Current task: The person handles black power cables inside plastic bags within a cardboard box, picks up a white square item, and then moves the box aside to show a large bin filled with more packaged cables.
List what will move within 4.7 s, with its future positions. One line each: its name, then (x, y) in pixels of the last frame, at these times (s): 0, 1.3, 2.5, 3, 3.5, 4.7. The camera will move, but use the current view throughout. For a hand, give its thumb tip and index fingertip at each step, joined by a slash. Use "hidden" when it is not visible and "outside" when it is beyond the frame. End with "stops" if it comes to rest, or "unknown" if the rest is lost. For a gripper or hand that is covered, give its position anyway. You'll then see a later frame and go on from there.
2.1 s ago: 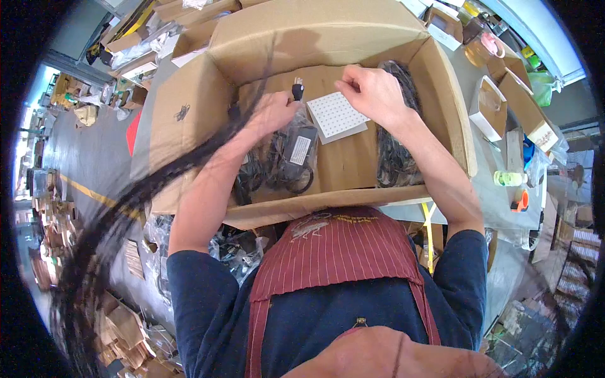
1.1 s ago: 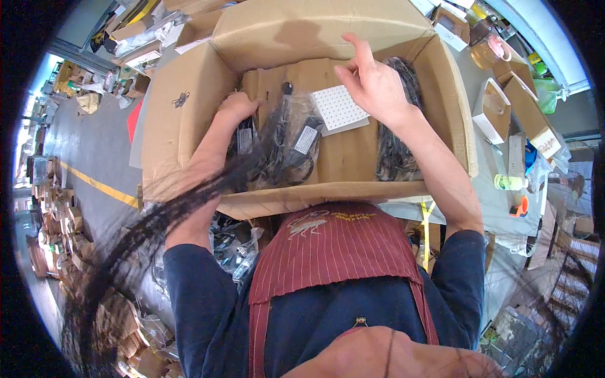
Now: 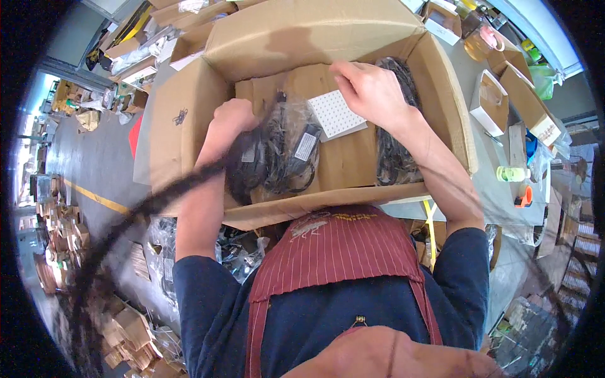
black power adapter with cable in clear plastic bag: (246, 156) (263, 127) (297, 137) (290, 156) (321, 110) (332, 137)
left hand: (259, 121)/(243, 115) (255, 72)/(253, 65) (296, 86)/(286, 65) (307, 107)/(294, 74) (282, 73)/(285, 105) (329, 116)/(330, 102)
right hand: (342, 79)/(338, 71) (341, 76)/(336, 45) (303, 116)/(319, 52) (298, 141)/(298, 75) (339, 73)/(360, 23) (327, 83)/(344, 27)

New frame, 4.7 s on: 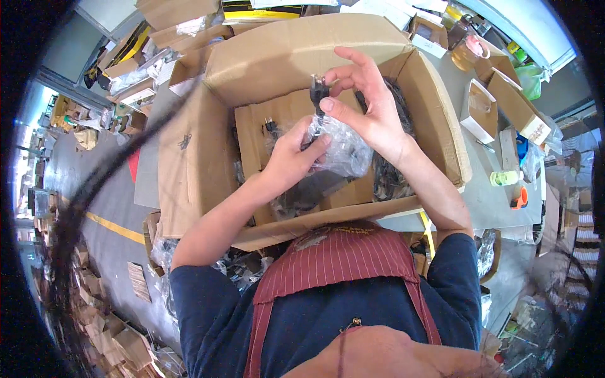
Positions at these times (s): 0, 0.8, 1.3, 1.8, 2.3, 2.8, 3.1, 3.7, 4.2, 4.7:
black power adapter with cable in clear plastic bag: (331, 159) (318, 159) (302, 137) (300, 138) (296, 146) (306, 162) (305, 170) (292, 164) (292, 162) (295, 179)
small round white sticker: hidden hidden (326, 114) (324, 116) (331, 110) (315, 109) (307, 108) (292, 107) (294, 120) (306, 125)
small round white sticker: hidden hidden (325, 71) (327, 69) (332, 68) (306, 82) (314, 71) (330, 57) (344, 45) hidden
left hand: (326, 138)/(327, 125) (324, 131)/(308, 117) (288, 100)/(284, 78) (289, 97)/(283, 74) (287, 101)/(280, 85) (334, 140)/(324, 114) (329, 138)/(324, 108) (313, 126)/(308, 107) (305, 125)/(307, 101) (307, 133)/(311, 127)
right hand: (324, 109)/(338, 54) (325, 112)/(336, 58) (337, 110)/(337, 64) (336, 111)/(337, 66) (345, 101)/(348, 62) (328, 128)/(323, 77) (330, 125)/(326, 72) (325, 117)/(325, 63) (346, 101)/(354, 52) (318, 129)/(314, 117)

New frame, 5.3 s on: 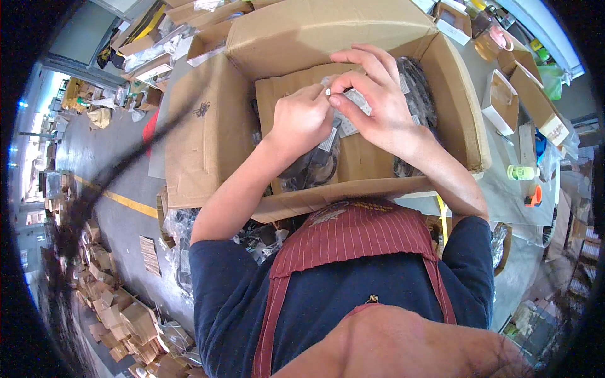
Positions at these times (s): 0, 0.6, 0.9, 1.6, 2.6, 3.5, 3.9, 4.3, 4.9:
black power adapter with cable in clear plastic bag: (312, 151) (313, 135) (317, 133) (328, 135) (327, 136) (327, 136) (328, 134) (326, 128) (316, 121)
small round white sticker: (328, 92) (346, 81) (348, 76) (346, 86) hidden hidden hidden (337, 74) (317, 59)
left hand: (327, 103)/(332, 93) (325, 91)/(327, 79) (319, 83)/(329, 86) (330, 90)/(335, 96) (333, 96)/(335, 98) (334, 97)/(335, 100) (332, 95)/(335, 96) (327, 89)/(328, 89) (309, 74)/(318, 70)
right hand: (340, 98)/(345, 92) (359, 88)/(362, 82) (363, 80)/(363, 74) (356, 88)/(362, 84) (356, 89)/(365, 84) (356, 85)/(367, 82) (352, 81)/(366, 78) (359, 75)/(363, 69) (354, 89)/(356, 86)

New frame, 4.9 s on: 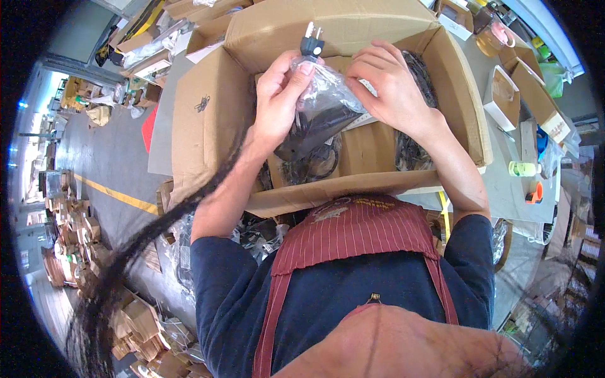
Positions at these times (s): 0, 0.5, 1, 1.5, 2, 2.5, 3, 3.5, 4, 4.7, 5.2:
black power adapter with cable in clear plastic bag: (317, 113) (309, 109) (309, 102) (314, 92) (315, 101) (322, 108) (313, 114) (284, 87) (116, 136) (127, 181) (190, 147)
small round white sticker: (318, 51) (302, 45) (286, 41) hidden hidden hidden hidden hidden hidden hidden hidden
left hand: (309, 66)/(318, 62) (294, 57)/(306, 56) (282, 53)/(291, 49) (291, 56)/(300, 49) (305, 64)/(308, 55) (338, 94)/(334, 70) (326, 84)/(327, 84) (227, 52)/(231, 44) (61, 174)/(61, 158) (77, 218)/(74, 211) (149, 127)/(142, 118)
right hand: (355, 81)/(357, 78) (353, 93)/(349, 87) (363, 93)/(353, 86) (364, 72)/(361, 65) (351, 97)/(337, 69) (352, 93)/(347, 88) (353, 93)/(346, 86) (349, 89)/(337, 71) (349, 105)/(340, 100) (342, 113)/(332, 105) (347, 112)/(337, 105)

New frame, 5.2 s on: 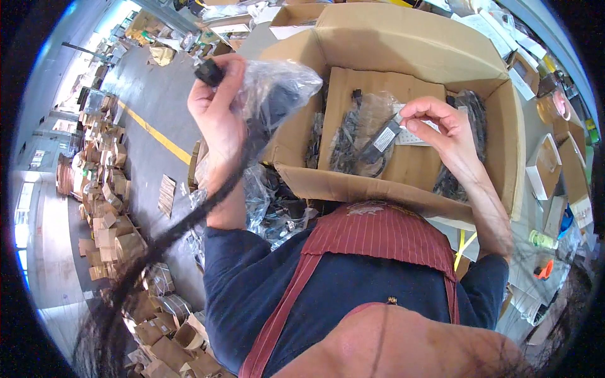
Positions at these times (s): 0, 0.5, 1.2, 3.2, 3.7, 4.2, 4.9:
black power adapter with cable in clear plastic bag: (267, 102) (260, 118) (273, 128) (301, 139) stops
left hand: (236, 70)/(231, 59) (329, 110)/(323, 91) (343, 126)/(345, 108) (383, 128)/(380, 119) stops
right hand: (410, 125)/(404, 115) (407, 123)/(402, 114) (409, 123)/(402, 106) (411, 115)/(406, 108) (410, 118)/(404, 108) (410, 134)/(401, 118) (398, 120)/(400, 112)

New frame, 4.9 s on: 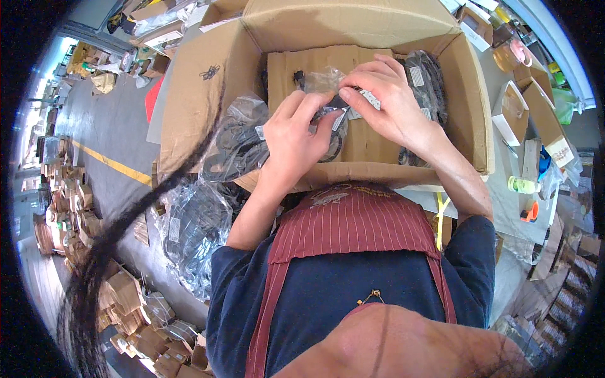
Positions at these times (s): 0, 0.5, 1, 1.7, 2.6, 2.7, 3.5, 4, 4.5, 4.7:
black power adapter with cable in clear plastic bag: (244, 140) (243, 140) (243, 139) (242, 140) (240, 137) (237, 138) (271, 137) (284, 143) (286, 144) (287, 149)
small round white sticker: hidden (348, 97) (346, 94) (342, 90) (324, 71) (321, 72) hidden hidden hidden hidden
left hand: (333, 111)/(328, 98) (333, 112)/(329, 98) (334, 112)/(331, 99) (327, 109)/(323, 93) (305, 100)/(301, 82) (303, 101)/(299, 83) (287, 87)/(287, 76) (280, 135)/(274, 131) (274, 140)/(275, 127) (284, 147)/(278, 137)
right hand: (345, 95)/(346, 86) (351, 90)/(347, 85) (346, 96)/(345, 88) (352, 94)/(346, 81) (357, 91)/(347, 72) (358, 93)/(348, 76) (359, 94)/(351, 85) (355, 99)/(346, 89) (356, 100)/(348, 90) (354, 103)/(346, 93)

